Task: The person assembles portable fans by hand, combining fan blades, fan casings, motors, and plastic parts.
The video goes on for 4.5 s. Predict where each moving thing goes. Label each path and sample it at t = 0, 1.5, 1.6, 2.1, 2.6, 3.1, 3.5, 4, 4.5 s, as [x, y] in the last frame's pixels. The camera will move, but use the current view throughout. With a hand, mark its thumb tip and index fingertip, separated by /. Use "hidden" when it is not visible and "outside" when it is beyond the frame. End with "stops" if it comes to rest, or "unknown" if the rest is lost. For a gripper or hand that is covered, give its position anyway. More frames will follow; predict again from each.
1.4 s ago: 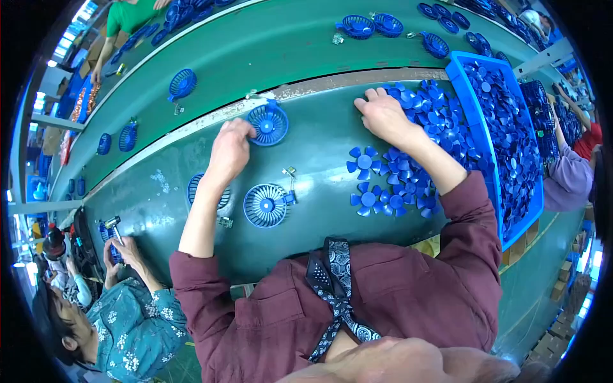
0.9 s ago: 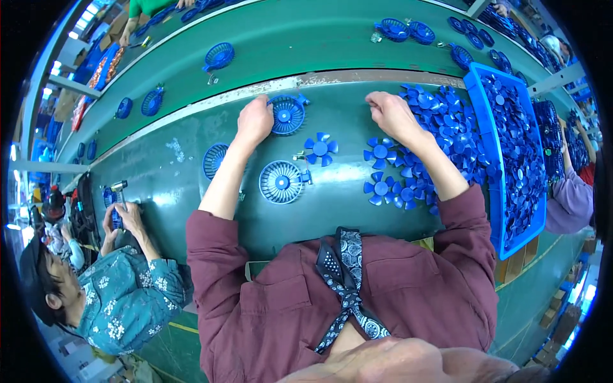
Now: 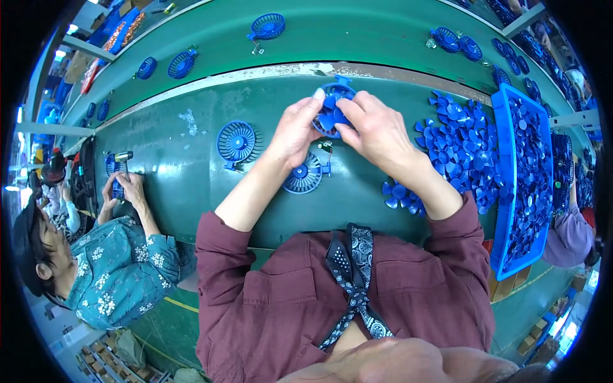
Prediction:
blue round fan casing: [333, 108] [427, 23] stops
blue round fan casing: [268, 26] [303, 20] [304, 19] [321, 89] [310, 92] [338, 107] [334, 125] [356, 114] [430, 32]
blue round fan casing: [181, 64] [181, 64] [181, 64] [181, 64] [181, 64] [181, 64] [181, 64] [181, 64] [280, 40]
blue fan blade: hidden [443, 98] [442, 100] [390, 126] [378, 136] [345, 118] [335, 127] [356, 117] [430, 32]
left hand: [319, 93]/[332, 103] [305, 45]/[307, 31] [305, 45]/[307, 32] [301, 111]/[305, 107] [297, 83]/[292, 76] [324, 90]/[331, 100] [338, 118]/[338, 112] [338, 108]/[328, 99] [284, 55]/[276, 48]
right hand: [345, 127]/[343, 105] [437, 110]/[439, 92] [437, 110]/[438, 94] [390, 122]/[383, 114] [379, 142]/[382, 129] [346, 131]/[347, 110] [345, 133]/[347, 108] [351, 117]/[356, 119] [454, 118]/[455, 109]

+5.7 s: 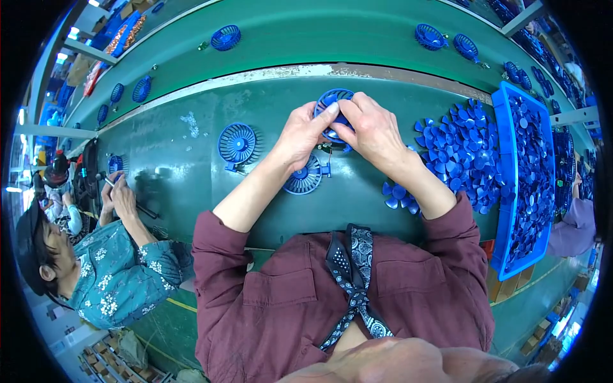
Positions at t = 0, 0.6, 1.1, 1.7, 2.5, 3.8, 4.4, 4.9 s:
blue round fan casing: [336, 114] [332, 119] [336, 121] [330, 117] [470, 66] stops
blue round fan casing: [225, 37] [225, 37] [225, 37] [225, 37] [277, 25] [295, 102] [311, 121] [321, 135]
blue fan blade: [337, 115] [334, 120] [337, 122] [329, 116] [434, 45] stops
blue fan blade: hidden hidden hidden hidden hidden [342, 120] [310, 125] [322, 134]
left hand: [336, 105]/[340, 109] [334, 116]/[333, 113] [340, 117]/[340, 111] [334, 114]/[331, 105] [278, 45]/[274, 30] [289, 94]/[297, 102] [321, 114]/[323, 111] [329, 127]/[323, 118]
right hand: [339, 129]/[340, 108] [342, 128]/[347, 113] [342, 132]/[342, 116] [348, 126]/[352, 96] [419, 121]/[416, 101] [348, 127]/[350, 112] [330, 130]/[328, 111] [332, 136]/[336, 124]

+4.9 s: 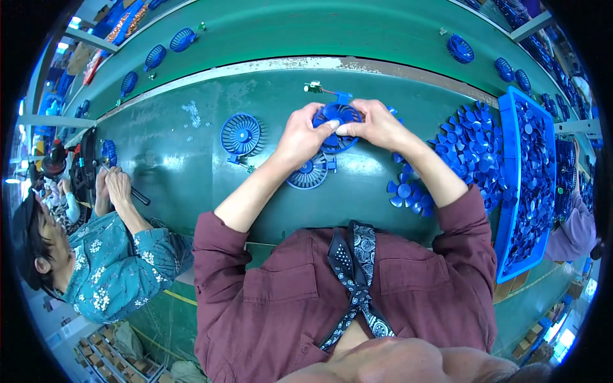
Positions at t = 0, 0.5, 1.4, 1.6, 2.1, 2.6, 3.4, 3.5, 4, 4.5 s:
blue round fan casing: [337, 127] [497, 68] stops
blue round fan casing: [306, 168] [306, 164] [326, 124] [340, 138] [492, 69] stops
blue round fan casing: [240, 134] [240, 134] [240, 134] [240, 134] [240, 134] [287, 124] [337, 134] [334, 133] [366, 110] [469, 63]
blue fan blade: [338, 126] [399, 33] [399, 33] [399, 33] hidden hidden hidden hidden hidden hidden
blue fan blade: [392, 115] [384, 121] [324, 124] [339, 137] [421, 38] [421, 38] [421, 38] [421, 38] [421, 38] hidden
blue fan blade: [408, 157] [408, 157] [408, 157] [408, 157] [408, 157] [381, 136] [338, 134] [336, 132] [365, 112] [469, 63]
left hand: [336, 120]/[330, 111] [302, 149]/[298, 139] [332, 124]/[329, 116] [345, 135]/[342, 127] [250, 105]/[243, 92] [272, 106]/[268, 102] [343, 127]/[346, 125] [339, 129]/[340, 124] [342, 97]/[339, 89] [281, 88]/[286, 83]
right hand: [338, 129]/[343, 117] [390, 128]/[385, 109] [348, 134]/[354, 112] [348, 146]/[352, 132] [406, 91]/[404, 84] [387, 147]/[388, 131] [348, 147]/[345, 124] [349, 145]/[348, 118] [370, 118]/[373, 118] [409, 200]/[404, 186]

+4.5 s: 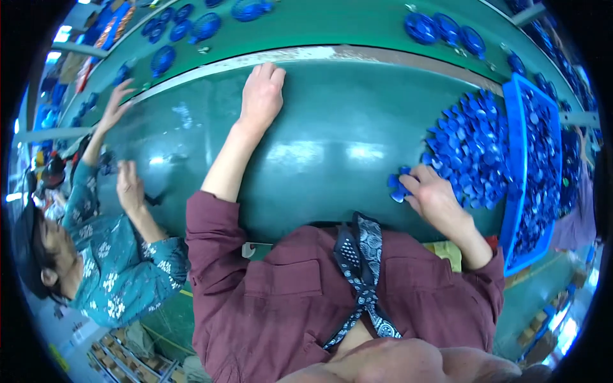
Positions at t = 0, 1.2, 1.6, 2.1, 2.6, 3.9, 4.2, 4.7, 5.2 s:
blue round fan casing: [249, 9] [290, 20] [304, 113] [322, 93] [342, 138] hidden [468, 29] stops
blue round fan casing: [205, 27] [255, 33] [257, 74] [263, 133] [263, 133] [263, 133] [287, 129] [345, 139] [342, 154]
blue fan blade: [403, 184] [380, 154] [371, 156] [363, 155] [344, 135] hidden hidden hidden hidden
blue fan blade: hidden [398, 194] [398, 194] [398, 194] [398, 194] [398, 194] [388, 177] [347, 137] [344, 152]
left hand: [273, 81]/[278, 76] [274, 41]/[277, 37] [290, 116]/[288, 108] [310, 85]/[297, 75] [330, 109]/[338, 117] [244, 123]/[235, 112] [269, 114]/[265, 115] [339, 128]/[343, 124] [347, 148]/[344, 136]
right hand: [411, 193]/[405, 179] [379, 166]/[383, 147] [373, 165]/[375, 147] [365, 166]/[368, 145] [354, 155]/[359, 136] [409, 155]/[406, 134] [393, 190]/[391, 168] [348, 150]/[348, 129] [354, 155]/[352, 133]

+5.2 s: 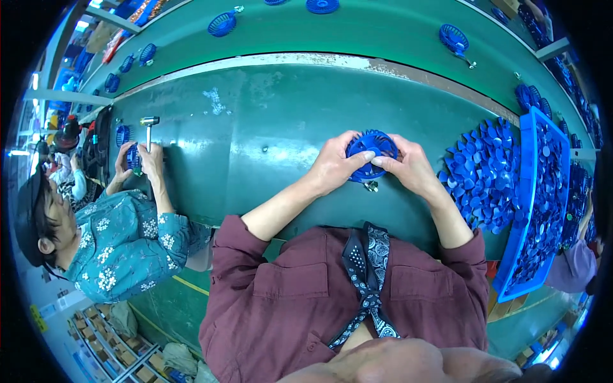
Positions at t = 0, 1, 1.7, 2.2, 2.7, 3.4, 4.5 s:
blue round fan casing: [371, 155] [535, 86] stops
blue round fan casing: [222, 24] [240, 18] [332, 128] [346, 137] [361, 140] [354, 140] [462, 58]
blue fan blade: [371, 155] [464, 39] [464, 39] [464, 39] [464, 39] [464, 39] hidden
blue fan blade: hidden hidden [400, 145] [388, 145] [359, 140] [351, 140] [462, 58]
left hand: [370, 154]/[368, 143] [255, 34]/[242, 20] [339, 104]/[338, 99] [345, 122]/[339, 115] [360, 132]/[365, 136] [359, 139]/[354, 122] [250, 43]/[238, 36]
right hand: [376, 163]/[375, 141] [476, 118]/[483, 105] [416, 151]/[417, 133] [393, 162]/[399, 142] [364, 160]/[369, 142] [372, 142]/[377, 137] [417, 148]/[416, 135]

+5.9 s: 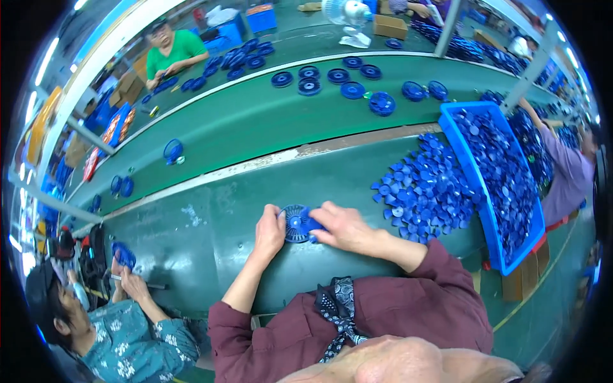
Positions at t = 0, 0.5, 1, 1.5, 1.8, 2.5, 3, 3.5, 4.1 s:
blue round fan casing: [297, 223] [316, 222] [312, 216] [294, 224] [287, 144] [329, 115] stops
blue round fan casing: [173, 150] [173, 150] [173, 150] [173, 150] [173, 150] [212, 137] [291, 200] [286, 214] [276, 215]
blue fan blade: [311, 224] [323, 221] [317, 214] [294, 224] [287, 144] [329, 115] stops
blue fan blade: hidden hidden hidden hidden hidden hidden [340, 200] [339, 214] [303, 216]
left hand: [284, 215]/[279, 213] [299, 218]/[304, 217] [295, 218]/[292, 209] [305, 225]/[299, 214] [251, 169]/[240, 160] [209, 150]/[206, 146] [294, 230]/[294, 224] [290, 205]/[286, 204] [303, 214]/[303, 209]
right hand: [317, 235]/[314, 215] [306, 233]/[308, 221] [299, 231]/[301, 216] [310, 232]/[312, 219] [314, 159]/[313, 158] [428, 149]/[429, 136] [343, 206]/[335, 188] [343, 220]/[340, 205] [312, 224]/[305, 207]

